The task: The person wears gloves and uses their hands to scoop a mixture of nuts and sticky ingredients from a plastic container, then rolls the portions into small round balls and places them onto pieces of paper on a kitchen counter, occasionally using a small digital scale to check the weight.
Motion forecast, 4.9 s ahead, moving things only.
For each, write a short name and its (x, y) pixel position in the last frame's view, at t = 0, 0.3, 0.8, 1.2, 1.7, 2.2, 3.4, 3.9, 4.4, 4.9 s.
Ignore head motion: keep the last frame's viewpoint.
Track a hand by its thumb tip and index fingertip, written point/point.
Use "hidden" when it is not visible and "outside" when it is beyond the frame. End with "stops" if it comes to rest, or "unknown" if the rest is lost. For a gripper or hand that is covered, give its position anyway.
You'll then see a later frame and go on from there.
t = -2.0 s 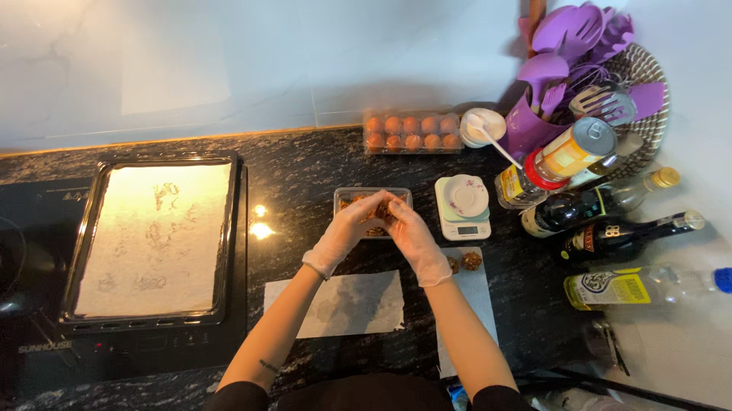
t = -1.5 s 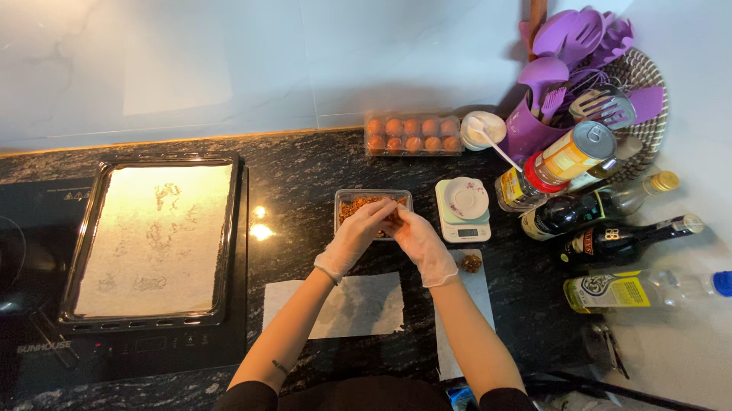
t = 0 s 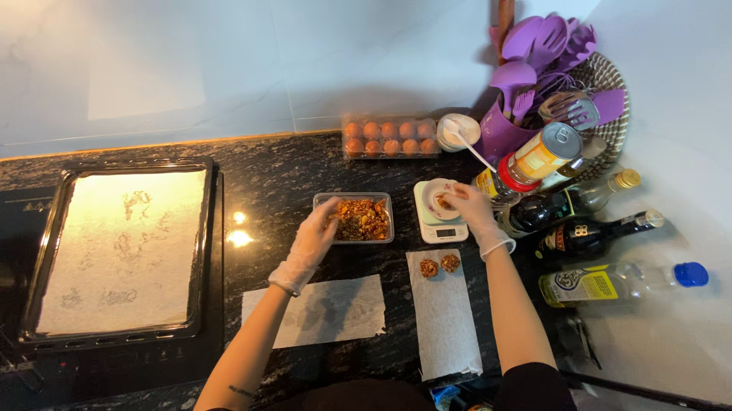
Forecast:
right hand: (445, 197)/(455, 186) (445, 187)/(446, 176) (367, 225)/(371, 217) (370, 218)/(371, 207) (364, 226)/(365, 204) (363, 225)/(366, 205) (372, 204)/(370, 195) (356, 206)/(367, 194) (355, 205)/(361, 196) (360, 202)/(358, 198)

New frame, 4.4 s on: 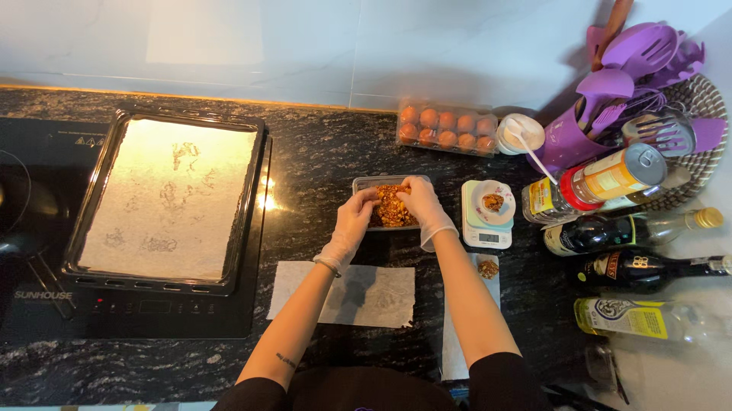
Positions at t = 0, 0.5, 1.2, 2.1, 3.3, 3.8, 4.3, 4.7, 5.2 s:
left hand: (369, 201)/(375, 190) (371, 202)/(375, 190) (403, 208)/(406, 189) (401, 204)/(408, 185) (368, 197)/(372, 185) stops
right hand: (399, 194)/(405, 185) (405, 192)/(403, 187) (417, 192)/(407, 190) (415, 197)/(405, 192) (409, 195)/(410, 185) (393, 196)/(400, 191) (394, 201)/(395, 194) (391, 200)/(392, 194) (398, 197)/(397, 195)

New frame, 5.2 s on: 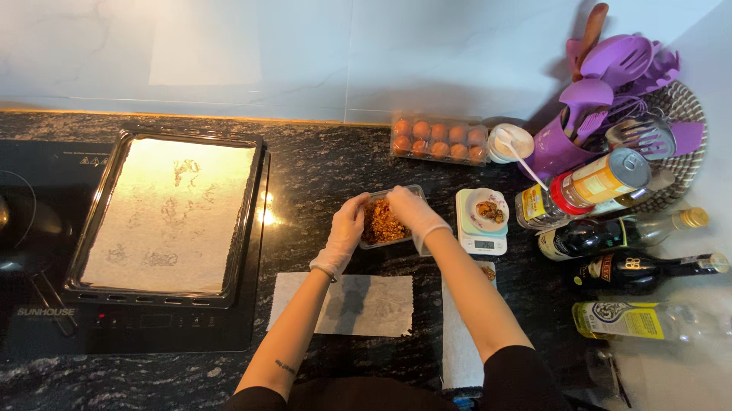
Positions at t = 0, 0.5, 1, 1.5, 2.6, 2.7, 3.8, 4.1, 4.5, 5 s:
left hand: (360, 205)/(366, 194) (392, 213)/(390, 196) (389, 205)/(395, 199) (374, 210)/(376, 201) (379, 211)/(381, 203) (383, 208)/(383, 200) (393, 207)/(393, 200) (382, 203)/(389, 198) (391, 208)/(396, 202) (373, 210)/(378, 199)
right hand: (395, 204)/(394, 203) (406, 207)/(402, 202) (417, 204)/(407, 203) (457, 203)/(443, 200) (514, 205)/(519, 198) (491, 198)/(491, 191) (405, 210)/(400, 205) (407, 214)/(404, 205) (404, 213)/(402, 203) (505, 208)/(509, 205)

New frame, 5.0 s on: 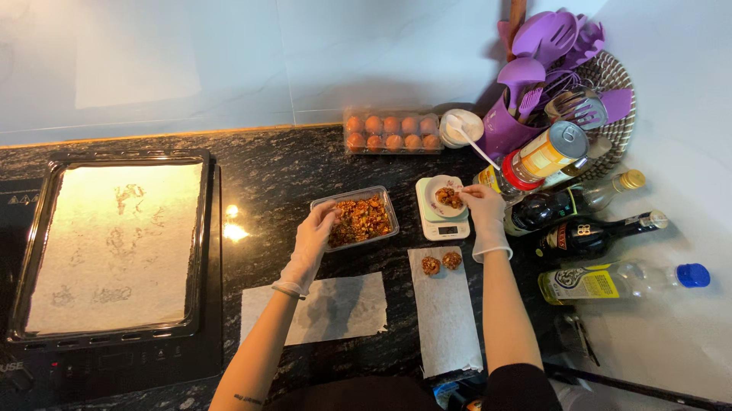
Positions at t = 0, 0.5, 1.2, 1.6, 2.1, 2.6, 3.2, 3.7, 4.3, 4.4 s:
brown ball of sticky nut mixture: (448, 198) (448, 198) (446, 198) (453, 196) (462, 194) (466, 192) (490, 175) (446, 187) (398, 200) (384, 203)
left hand: (331, 213)/(335, 202) (327, 210)/(332, 199) (327, 211)/(331, 199) (327, 212)/(332, 200) (330, 213)/(335, 202) (365, 212)/(370, 202) (373, 208)/(380, 199) (378, 182)/(401, 175) (393, 183)/(400, 182) (380, 183)/(388, 183)
right hand: (462, 195)/(465, 191) (474, 179)/(474, 179) (438, 188)/(458, 195) (438, 188)/(450, 184) (464, 178)/(459, 181) (476, 180)/(463, 181) (489, 157)/(487, 167) (388, 187)/(392, 183) (486, 173)/(470, 170) (490, 174)/(482, 171)

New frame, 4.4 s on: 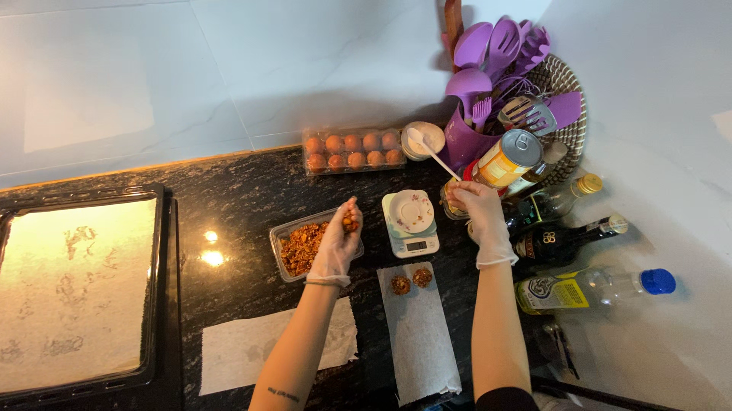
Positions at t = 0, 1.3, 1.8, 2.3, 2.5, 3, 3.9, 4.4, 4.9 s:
brown ball of sticky nut mixture: (350, 221) (318, 229) (320, 229) (321, 230) (324, 229) (351, 227) (348, 220) (331, 215) (328, 220)
left hand: (347, 201)/(355, 199) (314, 208)/(325, 203) (316, 209)/(328, 203) (318, 208)/(330, 203) (320, 209)/(332, 205) (343, 209)/(363, 203) (345, 196)/(353, 202) (319, 204)/(332, 195) (316, 204)/(333, 198)
right hand: (456, 184)/(448, 181) (438, 198)/(440, 198) (418, 214)/(418, 212) (417, 216)/(414, 213) (408, 221)/(409, 218) (406, 208)/(406, 204) (412, 202)/(410, 194) (420, 218)/(417, 218) (336, 219)/(337, 211)

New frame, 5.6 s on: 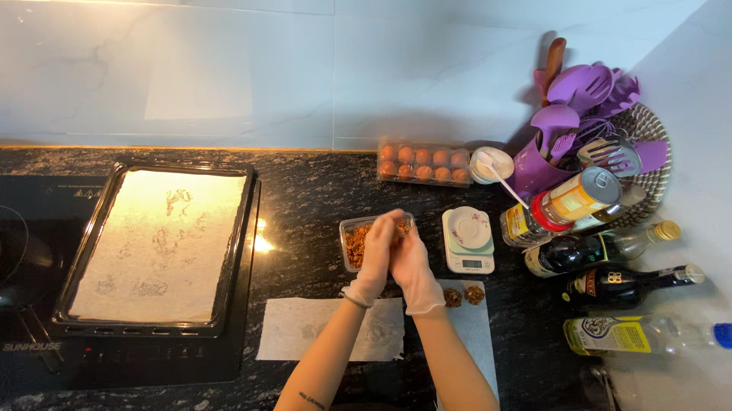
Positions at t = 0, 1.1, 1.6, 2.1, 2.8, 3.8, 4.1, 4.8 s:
brown ball of sticky nut mixture: (400, 229) (399, 238) (364, 231) hidden hidden (394, 237) (393, 231) (394, 238)
left hand: (389, 223)/(399, 216) (398, 234)/(399, 219) (352, 204)/(363, 222) (398, 241)/(407, 227) (402, 233)/(409, 212) (389, 253)/(401, 216) (394, 243)/(398, 213) (389, 248)/(401, 218)
right hand: (414, 228)/(392, 221) (414, 220)/(395, 224) (421, 224)/(393, 227) (402, 231)/(386, 230) (401, 223)/(381, 220) (404, 219)/(389, 219) (410, 217)/(391, 218) (400, 222)/(388, 218)

